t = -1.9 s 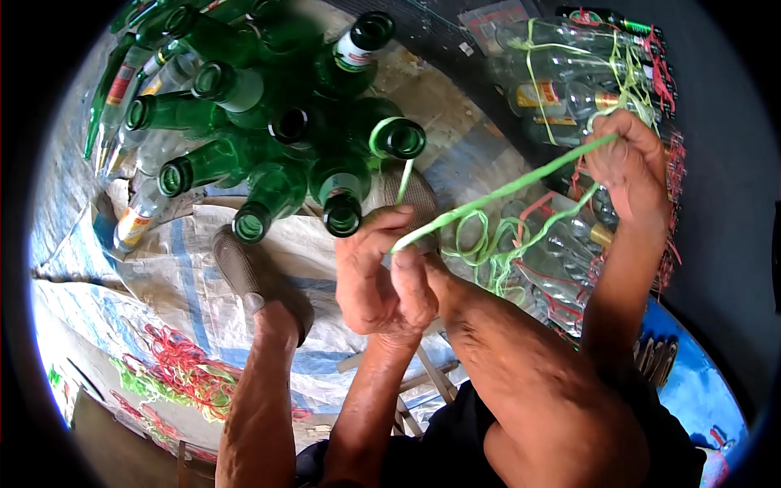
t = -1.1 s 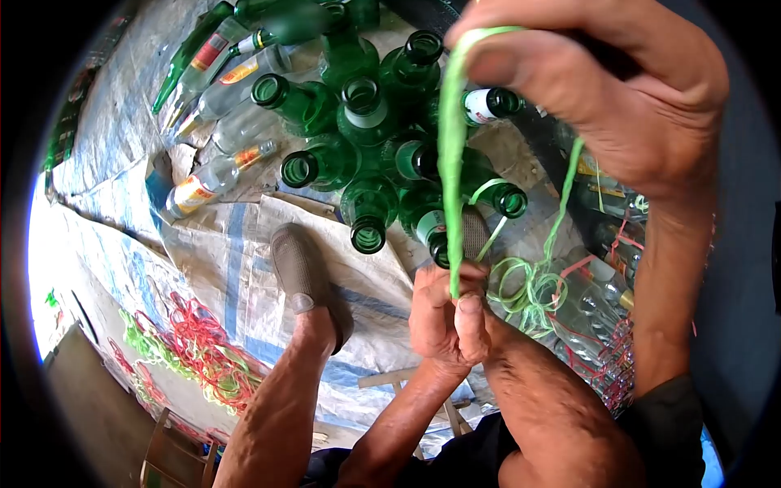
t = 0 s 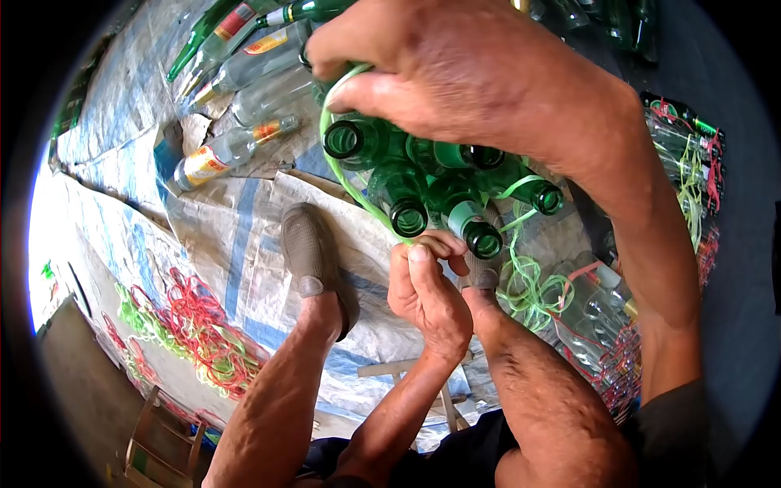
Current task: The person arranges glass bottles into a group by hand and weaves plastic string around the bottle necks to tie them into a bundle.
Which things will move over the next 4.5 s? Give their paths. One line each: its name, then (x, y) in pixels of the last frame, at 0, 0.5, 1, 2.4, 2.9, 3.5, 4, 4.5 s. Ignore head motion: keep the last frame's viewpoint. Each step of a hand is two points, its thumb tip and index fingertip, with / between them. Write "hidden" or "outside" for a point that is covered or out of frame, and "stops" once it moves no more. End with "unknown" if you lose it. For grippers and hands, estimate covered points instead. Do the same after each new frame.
light green plastic string: (342, 181) (380, 95) (288, 82) (318, 109) (314, 104) (320, 100) (325, 71) (322, 62)
bundle of green glass bottles: (421, 159) (421, 159) (421, 159) (421, 159) (421, 159) (481, 108) (482, 104) (465, 106)
left hand: (413, 247)/(442, 258) (407, 235)/(437, 248) (408, 234)/(437, 245) (424, 249)/(447, 245) (544, 246)/(498, 200) (543, 198)/(508, 157) (532, 201)/(508, 159) (514, 206)/(500, 163)
right hand: (361, 71)/(371, 32) (527, 42)/(533, 45) outside (537, 78)/(525, 74) (552, 110)/(543, 111) (562, 126)/(557, 124) (561, 144)/(560, 153) (556, 156)/(553, 160)

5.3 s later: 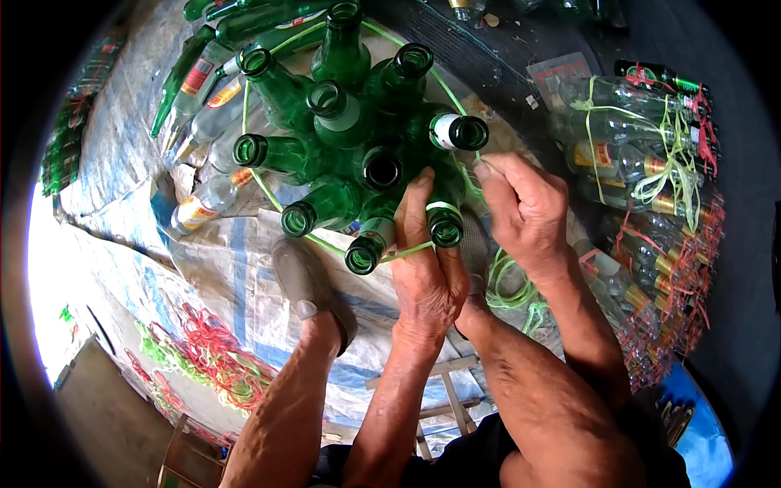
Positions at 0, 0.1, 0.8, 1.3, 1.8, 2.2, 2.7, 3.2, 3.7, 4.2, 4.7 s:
light green plastic string: (245, 107) (246, 107) (246, 116) (249, 118) (246, 120) (245, 120) (240, 127) (238, 133) stops
bundle of green glass bottles: (351, 137) (351, 137) (354, 142) (355, 141) (356, 144) (356, 145) (356, 145) (357, 148) (359, 149) stops
left hand: (444, 220)/(422, 181) (445, 216)/(423, 177) (451, 213)/(427, 174) (454, 210)/(428, 174) (454, 213)/(430, 175) (460, 214)/(431, 175) (465, 223)/(448, 194) (474, 228)/(459, 217) (467, 224)/(451, 212) (455, 217)/(433, 177) (450, 216)/(433, 175)
right hand: (485, 169)/(484, 165) (485, 170)/(483, 166) (488, 190)/(483, 170) (495, 207)/(485, 177) (491, 231)/(478, 216) (478, 273)/(467, 253) (433, 265)/(459, 268) (437, 223)/(449, 209) (435, 203)/(439, 201) (430, 187)/(454, 174) (443, 178)/(469, 167)

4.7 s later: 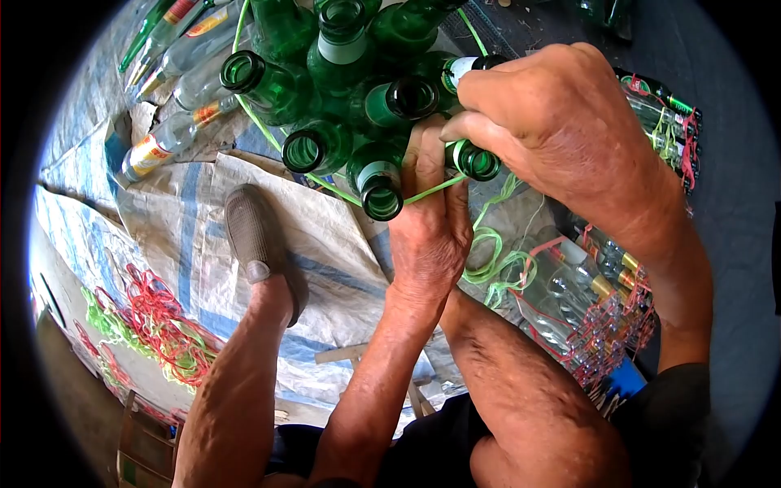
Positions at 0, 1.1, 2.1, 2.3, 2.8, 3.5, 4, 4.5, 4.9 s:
light green plastic string: (239, 27) (430, 191) (477, 194) (477, 195) (460, 182) (427, 193) (415, 201) (338, 195) (339, 198)
left hand: (448, 171)/(439, 123) (477, 170)/(445, 121) (459, 211)/(431, 172) (449, 204)/(449, 181) (468, 197)/(474, 198) (442, 194)/(439, 189) (433, 204)/(428, 192) (422, 206)/(414, 200) (416, 208)/(406, 187)
right hand: (464, 122)/(501, 112) (484, 131)/(503, 154) (480, 218)/(478, 220) (469, 233)/(470, 234) (459, 260)/(455, 251) (527, 215)/(528, 195) (471, 200)/(457, 160) (431, 195)/(430, 183) (431, 197)/(431, 183)

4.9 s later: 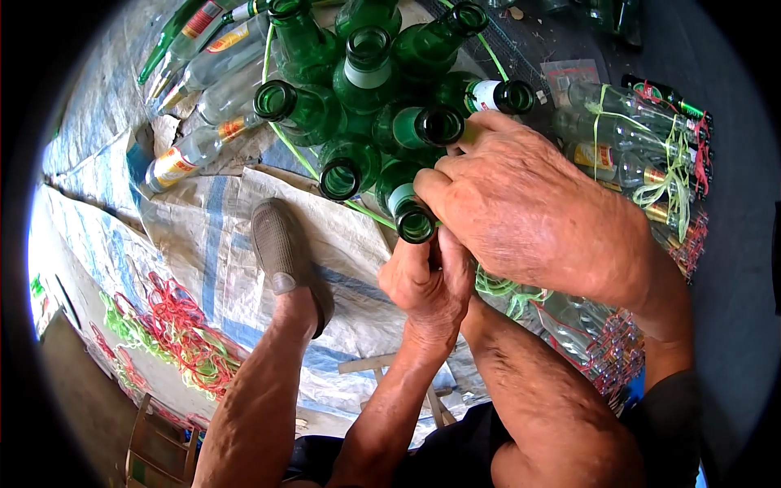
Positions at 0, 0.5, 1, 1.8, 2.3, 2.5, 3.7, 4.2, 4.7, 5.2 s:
light green plastic string: (372, 216) (448, 209) (451, 195) (466, 165) (468, 145) (466, 149) (416, 157) (445, 175) (458, 204) (464, 218)
bundle of green glass bottles: (379, 110) (379, 110) (379, 110) (379, 110) (379, 110) (379, 110) (379, 110) (379, 110) (379, 110) (372, 92)
left hand: (444, 225)/(435, 205) (440, 227)/(431, 206) (447, 218)/(456, 218) (462, 210)/(467, 201) (461, 210)/(470, 204) (461, 206)/(472, 211) (460, 214)/(462, 255) (445, 235)/(448, 217) (455, 260)/(460, 247) (459, 277)/(452, 273)
right hand: (460, 216)/(460, 203) (481, 202)/(463, 191) (476, 189)/(471, 163) (508, 150)/(517, 103) (494, 138)/(465, 89) (490, 143)/(450, 94) (438, 136)/(405, 113) (483, 172)/(418, 93) (487, 207)/(444, 102) (482, 218)/(446, 118)

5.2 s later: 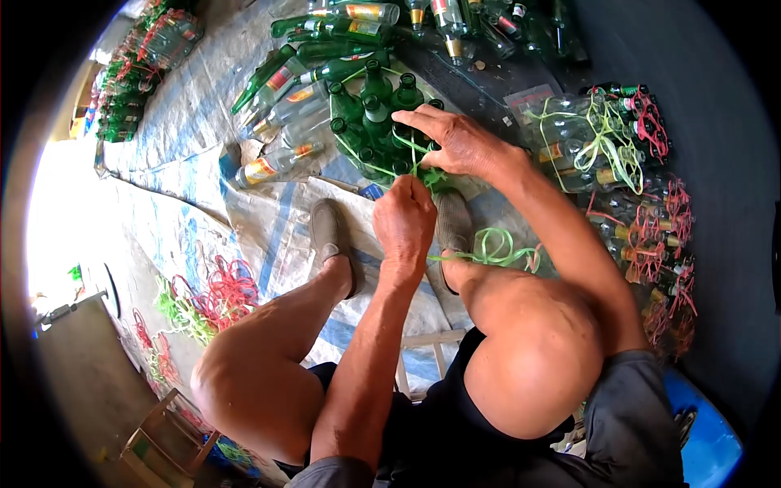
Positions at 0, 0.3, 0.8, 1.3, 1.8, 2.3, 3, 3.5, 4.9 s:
light green plastic string: (414, 156) (415, 149) (412, 148) (410, 150) (406, 154) (404, 156) (402, 154) (382, 170) (383, 167)
left hand: (414, 182)/(416, 189) (409, 170)/(403, 180) (391, 151)/(386, 155) (385, 156)/(382, 157) (381, 167)/(382, 165) (385, 174)/(383, 174) (384, 174)/(384, 175) (383, 174)/(383, 173) (381, 163)/(387, 179)
right hand: (427, 161)/(397, 116) (426, 159)/(398, 117) (427, 157)/(397, 116) (418, 158)/(397, 119) (415, 160)/(395, 120) (416, 158)/(395, 120) (412, 157)/(393, 118) (407, 142)/(383, 143) (398, 148)/(395, 152)

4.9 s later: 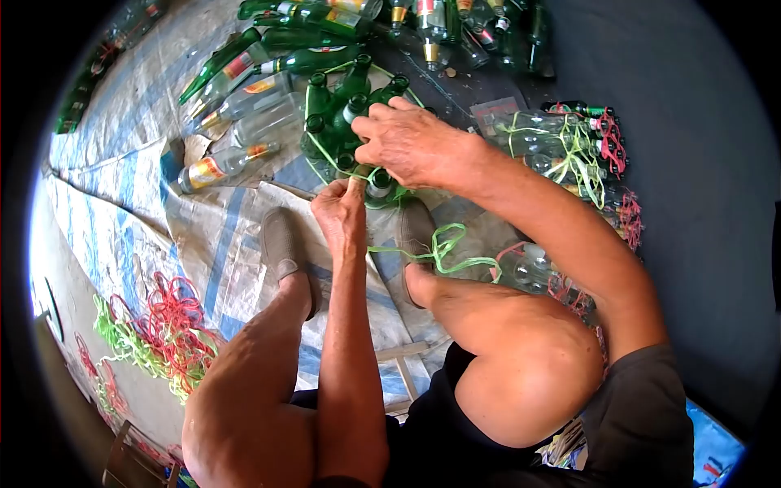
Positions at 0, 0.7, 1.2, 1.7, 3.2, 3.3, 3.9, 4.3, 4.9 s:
light green plastic string: (364, 177) (379, 166) (384, 162) (383, 160) (372, 165) (372, 168) (367, 168) (369, 168) (374, 162)
bundle of green glass bottles: (356, 128) (353, 129) (353, 130) (351, 131) (351, 134) (351, 134) (355, 135) (362, 134) (375, 123)
left hand: (359, 171)/(363, 190) (367, 167)/(371, 186) (367, 176)/(370, 180) (369, 173)/(373, 181) (357, 181)/(359, 180) (355, 180)/(357, 179) (346, 181)/(345, 179) (345, 180)/(340, 178) (351, 137)/(345, 135)
right hand: (386, 157)/(382, 161) (400, 153)/(398, 142) (410, 140)/(407, 128) (413, 116)/(414, 113) (377, 170)/(386, 118) (380, 185)/(383, 119) (380, 175)/(383, 126) (380, 174)/(384, 124) (383, 175)/(387, 130)

